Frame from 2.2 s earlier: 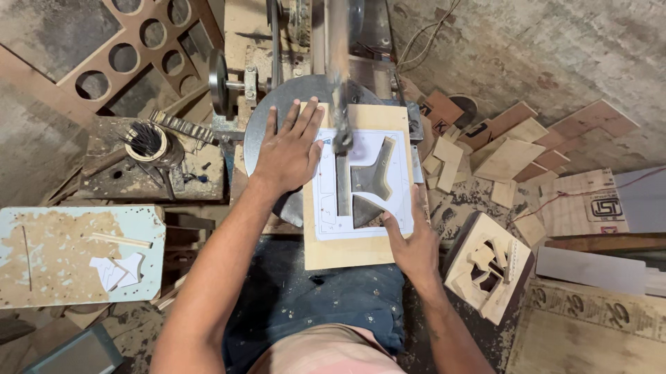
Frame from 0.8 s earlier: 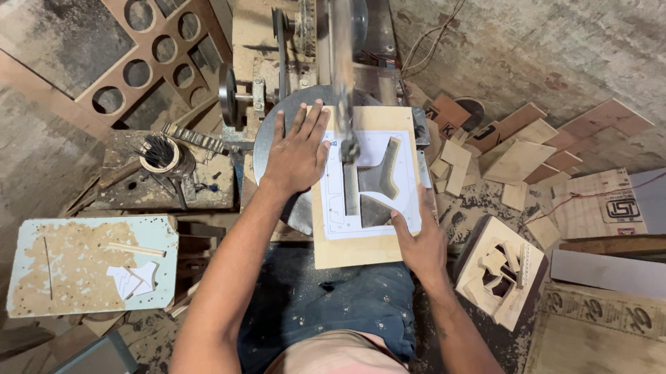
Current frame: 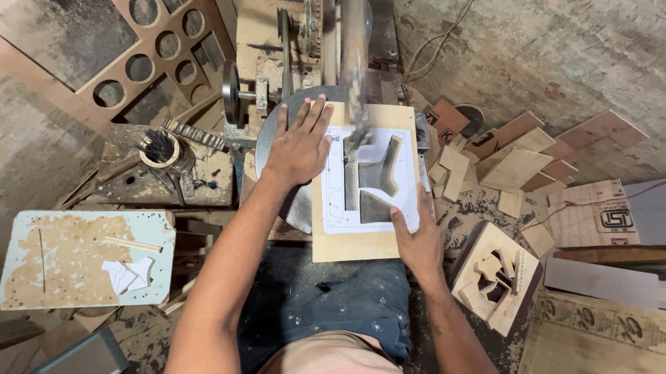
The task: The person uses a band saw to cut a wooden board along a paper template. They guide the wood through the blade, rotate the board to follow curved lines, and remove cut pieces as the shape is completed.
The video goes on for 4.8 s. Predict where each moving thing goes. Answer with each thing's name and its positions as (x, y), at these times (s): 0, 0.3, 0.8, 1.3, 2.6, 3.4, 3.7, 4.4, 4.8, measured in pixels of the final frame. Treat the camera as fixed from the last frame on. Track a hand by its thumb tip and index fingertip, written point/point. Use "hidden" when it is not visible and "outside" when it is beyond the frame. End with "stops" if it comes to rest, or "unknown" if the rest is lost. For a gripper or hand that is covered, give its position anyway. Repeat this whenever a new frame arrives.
plywood board with paper template: (367, 181) (368, 179) (367, 175) (367, 171) (366, 164) (366, 160) (364, 157) (360, 152) (355, 149)
left hand: (326, 138)/(326, 105) (327, 137)/(327, 102) (326, 131)/(326, 99) (326, 129)/(326, 97) (325, 120)/(326, 89) (324, 116)/(324, 85) (322, 115)/(323, 84) (310, 121)/(303, 89) (301, 126)/(287, 95)
right hand: (394, 211)/(422, 186) (395, 208)/(422, 183) (394, 204)/(422, 179) (394, 200)/(421, 175) (392, 191)/(420, 168) (392, 186)/(419, 161) (390, 193)/(418, 165) (351, 234)/(375, 202) (359, 224)/(383, 194)

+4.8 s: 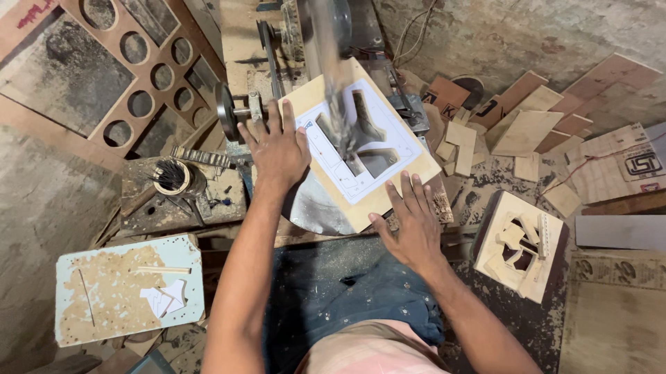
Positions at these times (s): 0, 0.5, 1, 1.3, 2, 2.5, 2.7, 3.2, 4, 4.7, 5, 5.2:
plywood board with paper template: (356, 143) (314, 133) (313, 136) (317, 133) (325, 134) (323, 131) (323, 130) (321, 126) (314, 131) (298, 150) (294, 172) (294, 179)
left hand: (300, 130)/(282, 102) (297, 196)/(250, 183) (313, 194)/(295, 160) (315, 191)/(298, 157) (323, 184)/(302, 151) (324, 183)/(303, 150) (324, 182)/(303, 148) (323, 180)/(301, 149) (324, 187)/(296, 160) (331, 227)/(295, 187) (334, 270)/(318, 212) (290, 249)/(328, 216)
right hand: (372, 216)/(391, 182) (358, 166)/(376, 130) (361, 162)/(375, 125) (363, 164)/(379, 128) (371, 158)/(389, 124) (370, 153)/(387, 117) (369, 151)/(386, 116) (367, 146)/(382, 113) (346, 193)/(361, 158) (343, 183)/(356, 151) (344, 175)/(349, 145) (347, 174)/(345, 148)

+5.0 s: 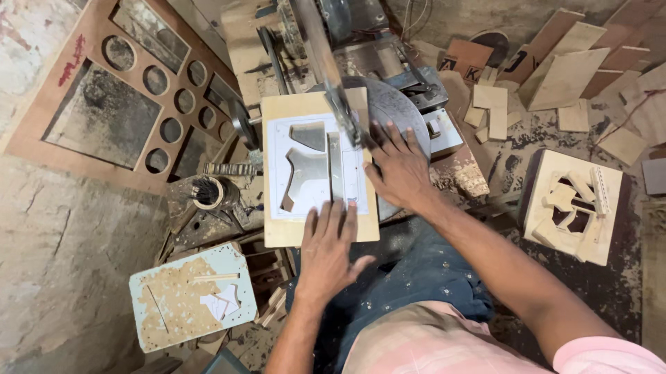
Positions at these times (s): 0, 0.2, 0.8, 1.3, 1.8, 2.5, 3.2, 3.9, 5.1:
plywood board with paper template: (317, 168) (319, 176) (321, 174) (323, 172) (316, 174) (311, 178) (312, 167) (314, 166) (329, 177)
narrow paper-faced wood strip: (350, 171) (349, 170) (352, 169) (353, 165) (345, 165) (337, 169) (340, 160) hidden hidden
left hand: (372, 258)/(347, 204) (326, 243)/(358, 206) (335, 232)/(357, 201) (337, 227)/(360, 196) (322, 234)/(350, 197) (313, 237)/(342, 202) (312, 230)/(345, 196) (321, 225)/(350, 181) (343, 236)/(370, 189)
right hand: (368, 163)/(368, 132) (371, 162)/(365, 136) (370, 160)/(366, 136) (374, 156)/(371, 134) (363, 157)/(359, 139) (349, 157)/(340, 129) (353, 149)/(346, 122) (403, 109)/(398, 81) (420, 226)/(424, 210)

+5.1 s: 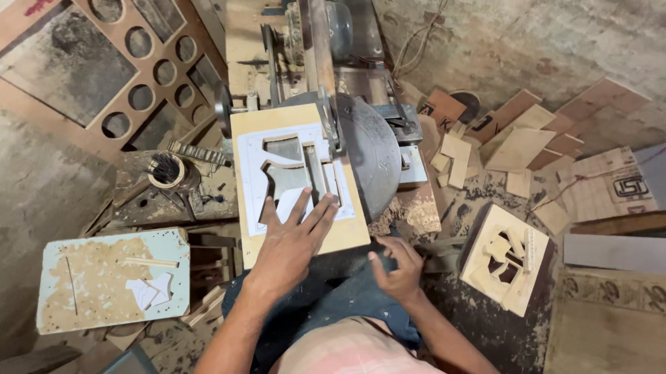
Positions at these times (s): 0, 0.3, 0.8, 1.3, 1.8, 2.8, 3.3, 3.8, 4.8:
plywood board with paper template: (298, 182) (301, 179) (306, 172) (298, 167) (298, 167) (298, 167) (301, 166) (306, 166) (315, 177)
narrow paper-faced wood strip: hidden hidden (443, 239) (234, 265) (155, 279) (153, 274) stops
dark metal flywheel: (224, 109) (224, 109) (224, 109) (224, 109) (224, 109) (224, 109) (224, 109) (224, 109) (239, 110)
left hand: (297, 245)/(333, 203) (306, 239)/(337, 194) (333, 222)/(351, 192) (241, 264)/(219, 257) (167, 266)/(129, 272) (235, 211)/(217, 196) (357, 168)/(349, 157) (356, 171)/(349, 153) (251, 103)/(237, 100)
right hand: (372, 249)/(379, 236) (338, 217)/(350, 202) (460, 260)/(460, 256) (378, 268)/(375, 256) (405, 313)/(401, 281) (354, 88)/(365, 104) (358, 181)/(361, 175) (380, 61)/(386, 45) (413, 204)/(418, 190)

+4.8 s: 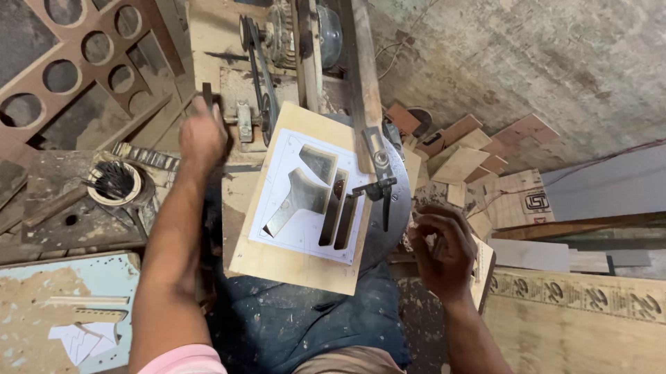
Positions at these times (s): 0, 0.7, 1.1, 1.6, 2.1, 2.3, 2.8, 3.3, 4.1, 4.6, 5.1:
plywood board with paper template: (310, 197) (298, 184) (294, 181) (296, 179) (298, 181) (314, 177) (327, 146) (343, 162) (428, 162) (455, 153) (438, 159)
saw's upper arm with blade clamp: (363, 88) (363, 88) (374, 68) (387, 80) (383, 88) (368, 110) (375, 162) (384, 239) stops
left hand: (220, 104)/(201, 98) (349, 186)/(336, 166) (344, 172)/(340, 170) (343, 169)/(340, 170) (345, 173)/(341, 171) (356, 161)/(352, 166) (300, 145)/(273, 135) (340, 165)/(337, 143) (379, 152)/(376, 146) (392, 153)/(388, 148) (378, 146)/(384, 141)
right hand: (413, 229)/(420, 216) (379, 112)/(396, 87) (344, 96)/(380, 54) (372, 94)/(413, 51) (377, 125)/(373, 103) (425, 114)/(417, 95) (369, 139)/(372, 128) (383, 162)/(367, 163) (437, 175)/(379, 199) (471, 175)/(414, 194) (435, 182)/(408, 184)

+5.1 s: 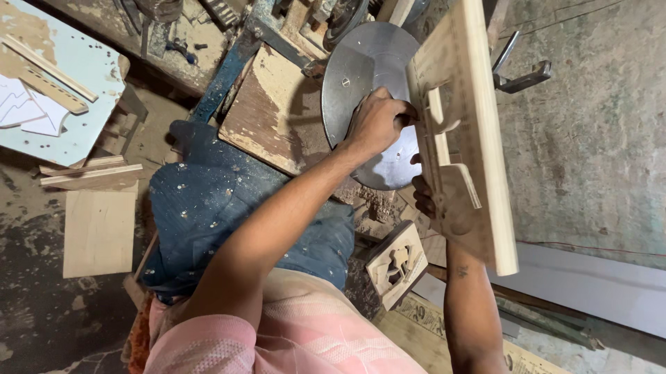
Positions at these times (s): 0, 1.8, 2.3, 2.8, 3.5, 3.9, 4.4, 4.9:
plywood board with paper template: (460, 140) hidden hidden (347, 123) (316, 142) stops
saw's upper arm with blade clamp: (515, 75) (515, 75) (515, 75) (515, 75) (515, 75) (474, 28) (477, 23) (472, 18)

